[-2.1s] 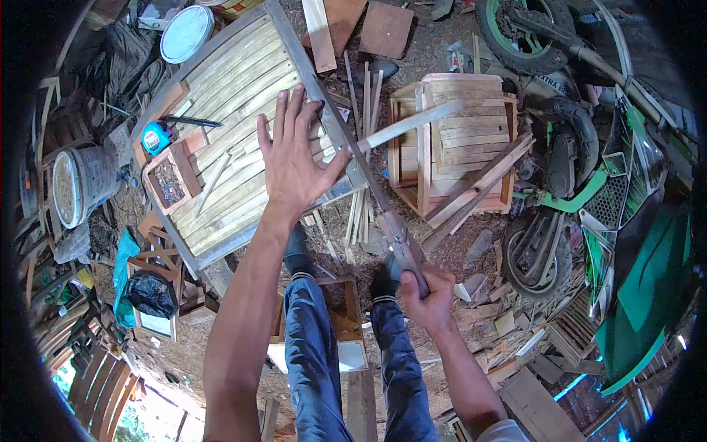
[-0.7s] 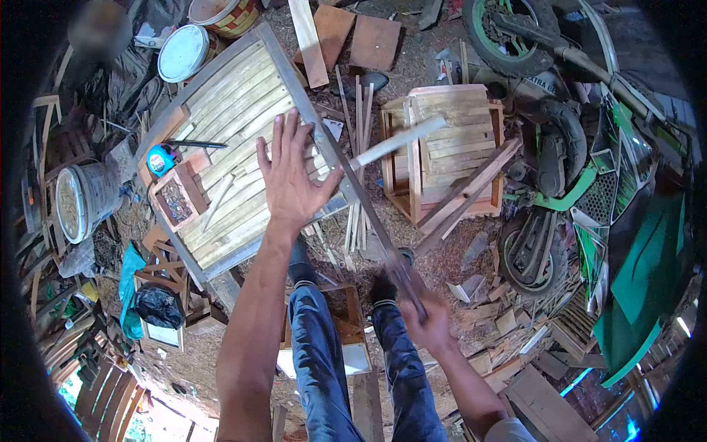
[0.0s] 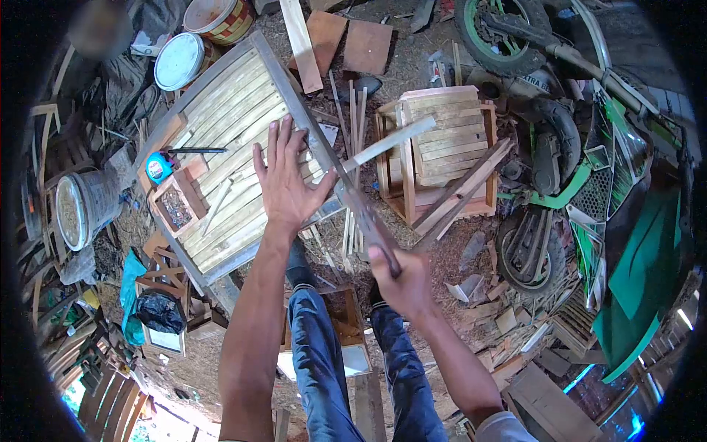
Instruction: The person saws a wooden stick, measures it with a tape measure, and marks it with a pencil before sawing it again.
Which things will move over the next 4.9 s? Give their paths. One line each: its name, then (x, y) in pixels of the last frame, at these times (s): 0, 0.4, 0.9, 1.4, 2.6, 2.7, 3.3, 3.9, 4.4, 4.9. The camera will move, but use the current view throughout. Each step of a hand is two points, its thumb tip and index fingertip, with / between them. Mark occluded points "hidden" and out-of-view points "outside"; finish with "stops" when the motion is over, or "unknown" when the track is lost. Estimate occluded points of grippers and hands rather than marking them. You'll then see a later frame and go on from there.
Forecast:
hand saw: (351, 199) (341, 181) (361, 208) (402, 270) (396, 234) stops
long flat wooden stick: (391, 146) (390, 146) (366, 157) (366, 157) (366, 157) (368, 169) (378, 224) (381, 239) (460, 207) (444, 263)
right hand: (375, 264)/(384, 277) (360, 245)/(375, 261) (377, 265)/(382, 270) (409, 314)/(410, 319) (379, 219)/(389, 200) (378, 217)/(387, 197) (375, 237)/(374, 228) (376, 278)/(377, 265) (428, 235)/(432, 220) (437, 259)/(447, 239)

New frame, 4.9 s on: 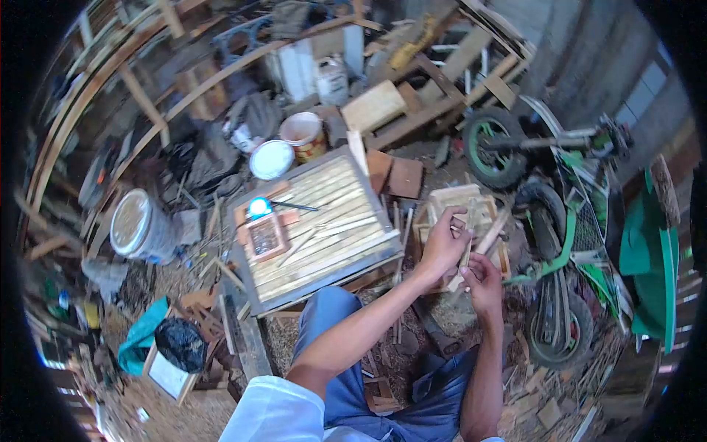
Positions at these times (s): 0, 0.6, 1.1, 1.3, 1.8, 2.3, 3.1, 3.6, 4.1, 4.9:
long flat wooden stick: (465, 252) (484, 276) (505, 285) (502, 277) (515, 276) (429, 236) (371, 222) (288, 246) (271, 255) (224, 265)
left hand: (470, 232)/(463, 213) (476, 284)/(481, 263) (483, 289)/(502, 279) (490, 288)/(504, 275) (491, 286)/(500, 274) (352, 247)/(354, 241) (340, 245)/(343, 235) (286, 240)/(297, 234) (280, 247)/(280, 236) (227, 271)/(227, 262)
right hand: (463, 270)/(467, 256) (470, 300)/(475, 289) (500, 296)/(499, 291) (495, 287)/(495, 282) (512, 291)/(532, 293) (431, 273)/(432, 256) (395, 210)/(396, 198) (314, 204)/(315, 196) (285, 213)/(283, 210) (226, 272)/(220, 265)

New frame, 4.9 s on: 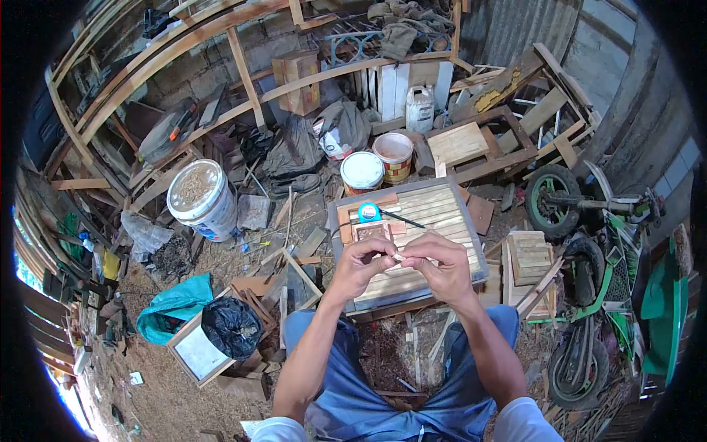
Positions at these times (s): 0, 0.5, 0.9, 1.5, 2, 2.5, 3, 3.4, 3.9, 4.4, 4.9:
long flat wooden stick: (395, 256) (400, 262) (392, 253) (356, 214) (360, 219) (416, 212) (411, 269) hidden hidden hidden hidden
blue tape measure: (369, 212) (369, 212) (369, 212) (371, 209) (408, 210) (461, 210) (476, 250) (450, 257) (407, 258) (408, 270) (426, 286)
left hand: (394, 263)/(394, 255) (396, 267)/(395, 258) (397, 253)/(393, 244) (355, 202)/(350, 197) (361, 200)/(358, 194) (412, 223)/(413, 213) (434, 264)/(439, 256) (437, 247)/(437, 244) (420, 260)/(408, 251) (420, 281)/(414, 263) (442, 298)/(436, 280)
right hand: (405, 263)/(404, 255) (408, 267)/(405, 257) (411, 240)/(409, 230) (375, 209)/(373, 201) (372, 213)/(370, 198) (462, 208)/(461, 196) (481, 249)/(482, 240) (458, 258)/(464, 249) (468, 258)/(464, 248) (466, 267)/(462, 263) (445, 281)/(439, 283)

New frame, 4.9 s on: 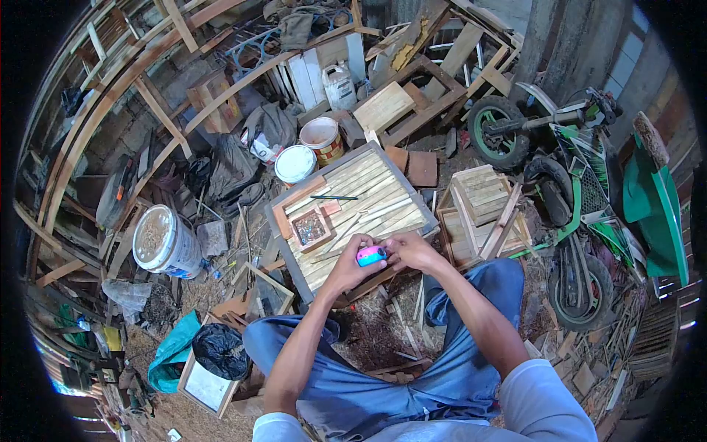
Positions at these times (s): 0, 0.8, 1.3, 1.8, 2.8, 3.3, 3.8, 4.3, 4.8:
long flat wooden stick: hidden hidden hidden hidden hidden hidden (342, 233) (315, 242) (340, 228)
blue tape measure: (370, 255) (371, 244) (369, 245) (371, 240) (368, 241) (354, 245) (316, 240) (301, 230) (321, 225)
dark pencil: (334, 197) (334, 197) (334, 197) (334, 197) (334, 197) (334, 197) (334, 197) (337, 196) (390, 155)
left hand: (384, 263)/(372, 246) (382, 247)/(375, 237) (376, 246)/(375, 237) (379, 245)/(373, 239) (377, 243)/(369, 231) (359, 246)/(357, 239) (321, 237)/(321, 233) (302, 222)/(303, 219) (322, 216)/(322, 215)
right hand: (385, 244)/(383, 248) (431, 218)/(430, 217) (421, 224)/(422, 223) (423, 219)/(422, 214) (417, 209)/(417, 205) (417, 213)/(416, 210) (398, 196)/(395, 195) (344, 196)/(345, 197) (368, 175)/(367, 175)

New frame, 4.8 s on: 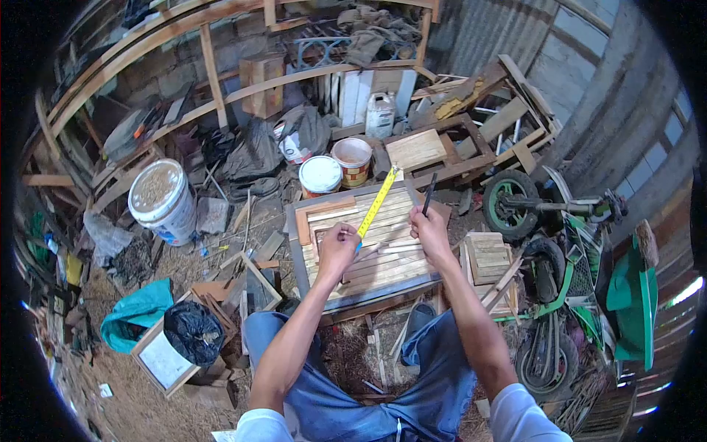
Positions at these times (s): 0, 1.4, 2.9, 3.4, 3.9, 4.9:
long flat wooden stick: (370, 253) (409, 272) (404, 269) (403, 270) (402, 269) (389, 228)
blue tape measure: (356, 245) (389, 295) (389, 288) (388, 291) (387, 288) (381, 260)
dark pencil: (428, 200) (461, 205) (461, 207) (463, 211) (464, 211) (412, 275)
left hand: (357, 237)/(356, 236) (398, 274)/(397, 273) (393, 270)/(389, 270) (396, 271)/(393, 273) (394, 271)/(388, 270) (381, 246)/(375, 249)
right hand: (412, 213)/(409, 213) (442, 208)/(428, 201) (430, 213)/(430, 211) (430, 209)/(431, 209) (430, 209)/(430, 209) (398, 258)/(403, 256)

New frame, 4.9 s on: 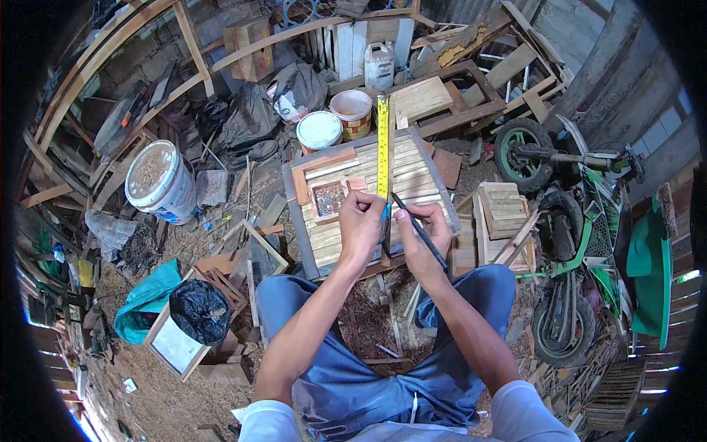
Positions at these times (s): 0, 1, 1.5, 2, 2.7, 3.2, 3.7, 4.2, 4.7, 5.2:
dark pencil: (420, 231) (406, 234) stops

